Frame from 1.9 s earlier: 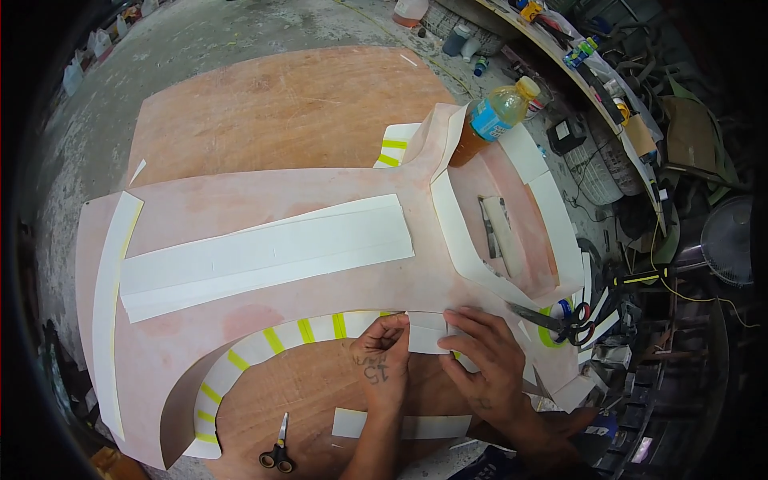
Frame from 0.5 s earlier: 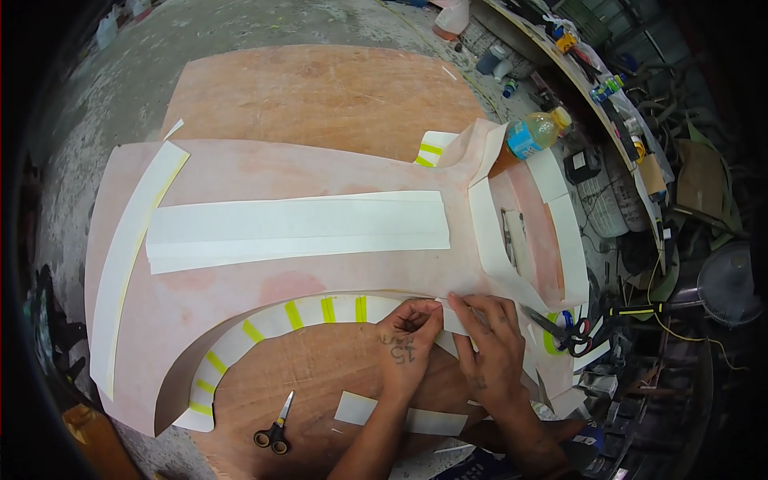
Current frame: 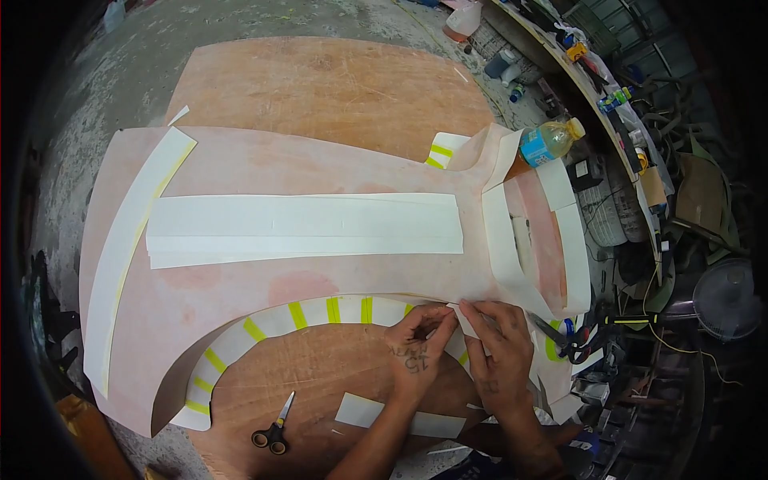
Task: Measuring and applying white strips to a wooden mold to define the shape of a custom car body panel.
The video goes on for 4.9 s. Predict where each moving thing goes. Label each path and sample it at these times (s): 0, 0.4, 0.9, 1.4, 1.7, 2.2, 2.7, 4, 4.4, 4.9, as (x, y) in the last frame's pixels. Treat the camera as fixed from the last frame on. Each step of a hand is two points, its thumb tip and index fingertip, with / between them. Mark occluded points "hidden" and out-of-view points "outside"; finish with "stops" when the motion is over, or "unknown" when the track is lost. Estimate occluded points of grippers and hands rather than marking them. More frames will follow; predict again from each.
left hand: (452, 316)/(449, 310) (450, 316)/(446, 311) (447, 315)/(445, 311) (445, 309)/(442, 309) (443, 310)/(442, 310) (431, 301)/(423, 316) (426, 330)/(412, 327) (420, 312)/(446, 297) (432, 309)/(433, 312) (426, 307)/(427, 310)

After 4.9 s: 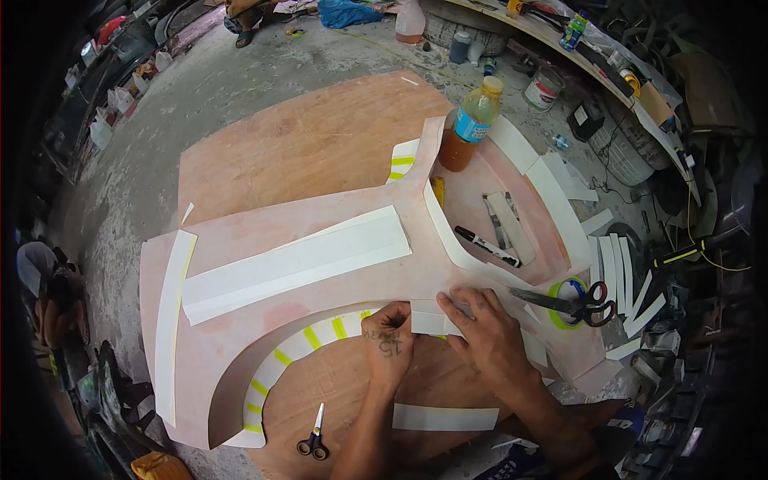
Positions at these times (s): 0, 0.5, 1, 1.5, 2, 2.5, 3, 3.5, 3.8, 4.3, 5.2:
small black and yellow scissors: (316, 436) (316, 436) (316, 436) (316, 436) (316, 436) (316, 436) (316, 436) (322, 416) (315, 414) (424, 381) (437, 354)
left hand: (417, 309)/(421, 312) (409, 304)/(415, 312) (413, 302)/(419, 312) (413, 302)/(418, 312) (408, 303)/(414, 307) (416, 285)/(424, 294) (318, 411)/(305, 404) (323, 423)/(309, 415) (322, 426)/(308, 416) (429, 388)/(420, 380) (435, 358)/(436, 350)
right hand: (454, 336)/(445, 296) (450, 337)/(444, 295) (453, 330)/(426, 299) (454, 332)/(425, 300) (446, 335)/(429, 293) (444, 346)/(446, 289) (440, 329)/(444, 270) (443, 337)/(452, 281) (445, 339)/(450, 287) (440, 343)/(444, 292) (447, 348)/(449, 297)

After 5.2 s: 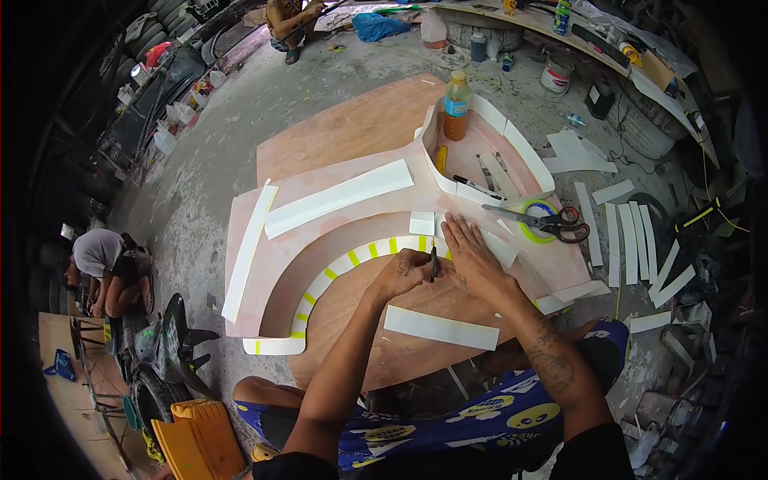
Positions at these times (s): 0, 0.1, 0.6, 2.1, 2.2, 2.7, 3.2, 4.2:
small black and yellow scissors: (433, 254) (434, 254) (435, 255) (364, 316) (360, 326) (367, 331) (365, 333) (362, 338)
left hand: (436, 265)/(442, 266) (435, 265)/(444, 264) (431, 269)/(443, 266) (371, 332)/(355, 323) (366, 342)/(350, 330) (364, 336)/(351, 328) (409, 217)/(388, 189) (423, 222)/(428, 226)
right hand: (452, 267)/(449, 223) (452, 267)/(450, 221) (450, 266)/(450, 223) (451, 258)/(450, 213) (444, 256)/(443, 209) (442, 254)/(437, 207) (446, 235)/(440, 204) (449, 241)/(438, 210)

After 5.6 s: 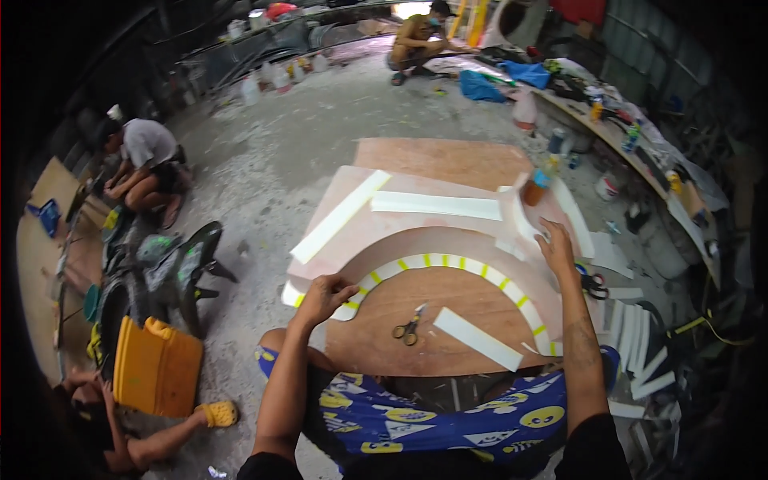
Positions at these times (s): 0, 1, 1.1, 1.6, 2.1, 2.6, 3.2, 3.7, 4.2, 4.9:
small black and yellow scissors: (412, 325) (412, 325) (412, 325) (412, 325) (412, 325) (405, 323) (409, 311) (423, 328) (421, 333) (422, 337)
long white strip: (478, 340) (478, 340) (478, 340) (478, 340) (478, 340) (470, 339) (477, 309) (464, 332) (461, 333) (458, 335)
left hand: (356, 290)/(351, 291) (372, 297)/(368, 294) (375, 290)/(372, 287) (296, 262)/(280, 261) (417, 314)/(408, 313) (400, 335)/(395, 326) (397, 336)/(397, 316) (413, 352)/(420, 333) (410, 355)/(418, 341) (407, 356)/(413, 349)
right hand: (536, 236)/(542, 217) (541, 242)/(541, 229) (544, 243)/(545, 228) (514, 312)/(512, 292) (475, 343)/(480, 327) (465, 341)/(475, 326) (473, 299)/(469, 297) (459, 327)/(453, 317) (457, 329)/(452, 320) (452, 316)/(444, 302)

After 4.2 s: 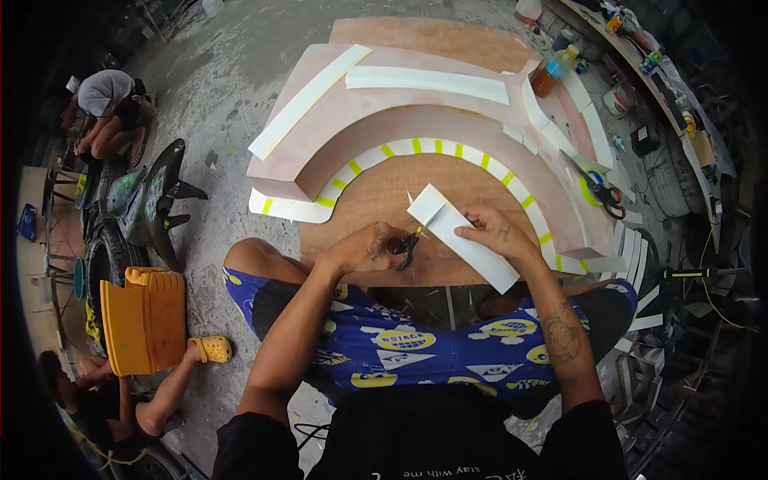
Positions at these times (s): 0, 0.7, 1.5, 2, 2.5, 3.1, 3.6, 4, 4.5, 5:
small black and yellow scissors: (415, 236) (415, 241) (417, 247) (384, 243) (378, 238) (371, 231) stops
long white strip: (463, 238) (460, 240) (465, 258) (474, 244) stops
small white square piece: hidden hidden (422, 222) (431, 198) (437, 222) (451, 290) (447, 292) (446, 292) (444, 289) (443, 284)
left hand: (401, 263)/(411, 245) (398, 264)/(405, 254) (400, 270)/(410, 258) (375, 258)/(374, 241) (397, 218)/(395, 213) (446, 278)/(444, 276) (448, 277)/(440, 272) stops
right hand: (458, 231)/(450, 219) (453, 215)/(442, 197) (448, 230)/(432, 211) (454, 213)/(440, 191) (438, 219)/(441, 206) (455, 288)/(451, 289) (448, 288)/(444, 290) (448, 289)/(444, 291) (447, 290)/(452, 294) (455, 282)/(446, 285)

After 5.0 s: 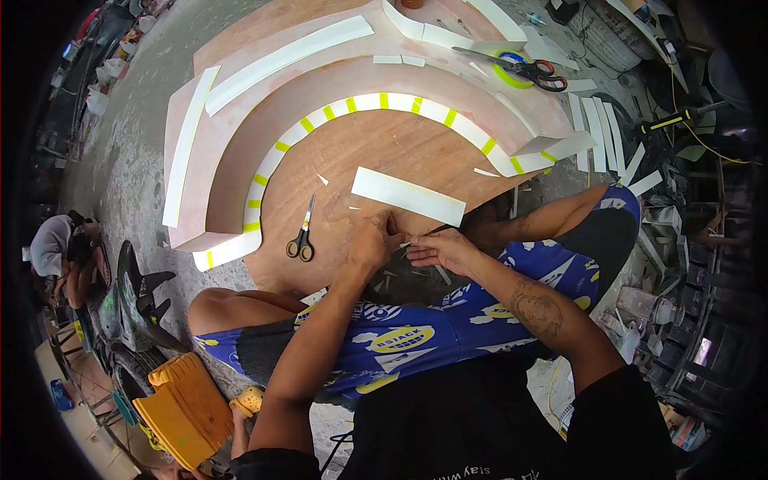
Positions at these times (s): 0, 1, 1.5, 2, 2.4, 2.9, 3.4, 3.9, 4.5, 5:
small white square piece: (407, 244) (411, 243) (411, 244) (401, 239) (390, 241) (389, 244) (394, 236) (396, 213) (394, 264) (398, 254)
left hand: (406, 237)/(392, 234) (404, 242)/(385, 238) (404, 239)/(387, 236) (399, 246)/(394, 222) (380, 257)/(370, 232) (377, 255)/(373, 232) (384, 251)/(366, 218) (367, 205)/(360, 188) (375, 258)/(371, 245) (384, 273)/(369, 248)
right hand: (417, 236)/(412, 243) (414, 233)/(410, 244) (416, 236)/(419, 239) (406, 231)/(405, 231) (404, 241)/(400, 226) (405, 238)/(392, 223) (413, 226)/(404, 209) (409, 205)/(402, 183) (397, 247)/(385, 231) (413, 255)/(406, 233)

